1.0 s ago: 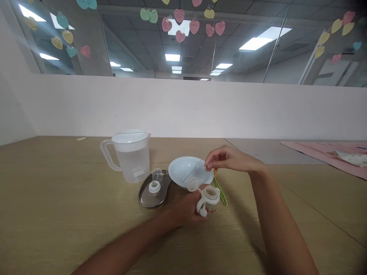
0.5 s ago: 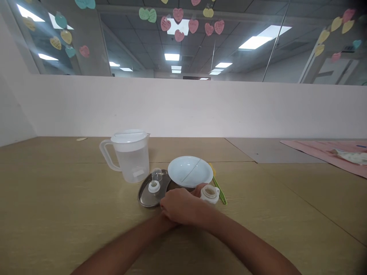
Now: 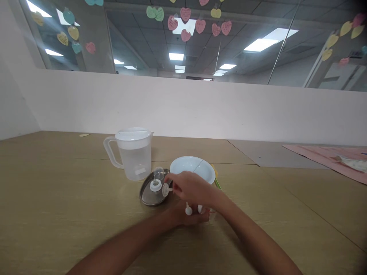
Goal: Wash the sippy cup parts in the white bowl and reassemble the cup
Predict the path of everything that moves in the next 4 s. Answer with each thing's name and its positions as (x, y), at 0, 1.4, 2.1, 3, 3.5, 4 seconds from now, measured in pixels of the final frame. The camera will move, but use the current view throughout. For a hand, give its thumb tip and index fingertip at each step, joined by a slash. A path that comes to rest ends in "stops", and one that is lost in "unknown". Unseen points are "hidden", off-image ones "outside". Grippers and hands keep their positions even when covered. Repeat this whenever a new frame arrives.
weighted straw with round clear top: (168, 189) (207, 167) (213, 164) (210, 168) (212, 164) (211, 161)
right hand: (177, 190)/(167, 186) (213, 171)/(201, 161) (216, 170)/(205, 164) (216, 176)/(203, 169) (216, 170)/(204, 164) (213, 166)/(203, 160)

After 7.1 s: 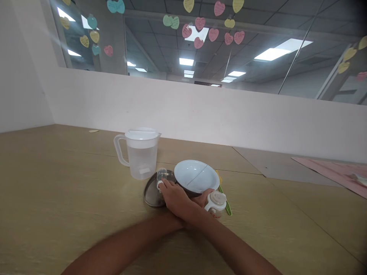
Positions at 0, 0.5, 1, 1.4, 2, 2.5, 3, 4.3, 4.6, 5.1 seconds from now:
white screw collar with clear spout: (160, 185) (160, 184) (217, 144) (226, 143) (208, 147) (205, 153) (204, 156) (209, 144) stops
right hand: (166, 194)/(161, 189) (168, 189)/(161, 190) (219, 149)/(221, 136) (231, 146)/(236, 133) (212, 155)/(214, 142) (209, 162)/(210, 147) (210, 165)/(207, 146) (214, 151)/(218, 141) (216, 156)/(216, 138) (215, 152)/(213, 141)

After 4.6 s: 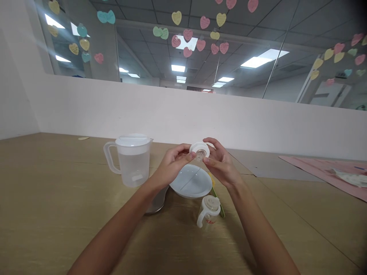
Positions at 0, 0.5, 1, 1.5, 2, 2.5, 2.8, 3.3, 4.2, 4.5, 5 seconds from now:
white screw collar with clear spout: (200, 150) (199, 151) (199, 152) (198, 151) (197, 155) (197, 151) (195, 158) (196, 157) (200, 157) (202, 154) (196, 151)
left hand: (198, 154)/(202, 150) (197, 155)/(200, 147) (197, 155)/(201, 147) (197, 155)/(200, 148) (197, 155)/(201, 150) (195, 154)/(196, 143) (195, 158)/(194, 140) (197, 160)/(197, 145) (195, 155)/(200, 152) (198, 158)/(199, 154) (187, 152)/(194, 150)
right hand: (204, 160)/(205, 142) (203, 156)/(202, 145) (205, 155)/(202, 146) (203, 155)/(202, 145) (203, 160)/(201, 148) (203, 157)/(204, 144) (200, 160)/(200, 149) (203, 159)/(202, 150) (201, 158)/(204, 154) (201, 152)/(203, 146) (202, 155)/(204, 146)

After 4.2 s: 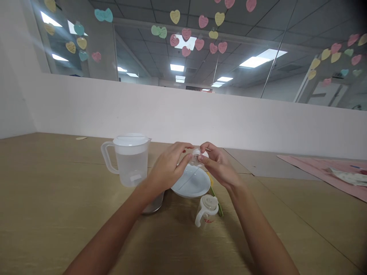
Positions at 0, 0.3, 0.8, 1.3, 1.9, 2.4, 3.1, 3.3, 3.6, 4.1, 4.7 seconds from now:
white screw collar with clear spout: (198, 157) (199, 154) (194, 151) (193, 152) (195, 154) (195, 155) (194, 154) (195, 158) (192, 168) (214, 182) (208, 196)
left hand: (192, 155)/(197, 152) (195, 158)/(197, 154) (184, 152)/(192, 149) (185, 152)/(191, 151) (189, 156)/(193, 154) (189, 155)/(194, 155) (191, 157)/(193, 153) (192, 158)/(192, 144) (192, 158)/(191, 136) (194, 196)/(188, 191) (202, 215)/(197, 217)
right hand: (198, 157)/(202, 154) (199, 152)/(201, 146) (199, 155)/(201, 146) (198, 156)/(202, 150) (198, 154)/(204, 151) (196, 154)/(204, 153) (200, 154)/(202, 149) (200, 156)/(195, 149) (196, 166)/(191, 151) (215, 177)/(215, 176) (210, 191)/(207, 189)

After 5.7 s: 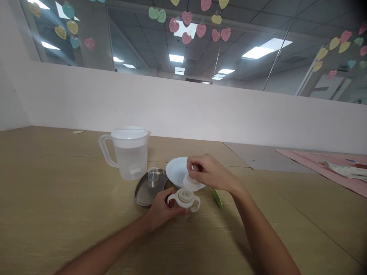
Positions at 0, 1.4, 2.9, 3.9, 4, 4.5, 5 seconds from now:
white screw collar with clear spout: (193, 181) (187, 192) (187, 195) (189, 196) (189, 196) (186, 191) (184, 196)
clear plastic dome cap: (153, 177) (153, 177) (153, 177) (153, 177) (153, 177) (150, 177) (170, 177)
left hand: (188, 211)/(178, 204) (189, 214)/(184, 189) (191, 214)/(186, 192) (177, 199)/(176, 178) (168, 185)/(165, 170) (152, 178)/(155, 171) (163, 188)/(163, 179)
right hand: (194, 174)/(195, 176) (198, 188)/(183, 192) (180, 187)/(180, 178) (179, 195)/(186, 187) (179, 196)/(187, 188) (174, 184)/(185, 183) (169, 185)/(160, 167)

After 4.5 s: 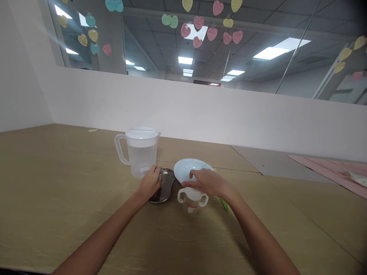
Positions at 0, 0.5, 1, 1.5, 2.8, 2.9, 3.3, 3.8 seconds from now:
clear sippy cup body with white handles: (193, 202) (192, 202) (193, 202) (194, 203) (194, 206) (194, 206) (195, 209) (195, 202)
clear plastic dome cap: (159, 175) (181, 175) (197, 183) (194, 184) (193, 185) (193, 185) (197, 185) (208, 164)
left hand: (160, 176)/(164, 170) (172, 186)/(172, 177) (193, 206)/(191, 183) (192, 204)/(192, 187) (194, 212)/(193, 199) (194, 212)/(193, 199) (196, 216)/(196, 198) (192, 209)/(193, 195)
right hand: (182, 183)/(192, 183) (178, 183)/(170, 166) (197, 190)/(189, 183) (195, 194)/(187, 180) (184, 195)/(186, 182) (185, 195)/(186, 183) (188, 195)/(187, 190) (197, 174)/(196, 161)

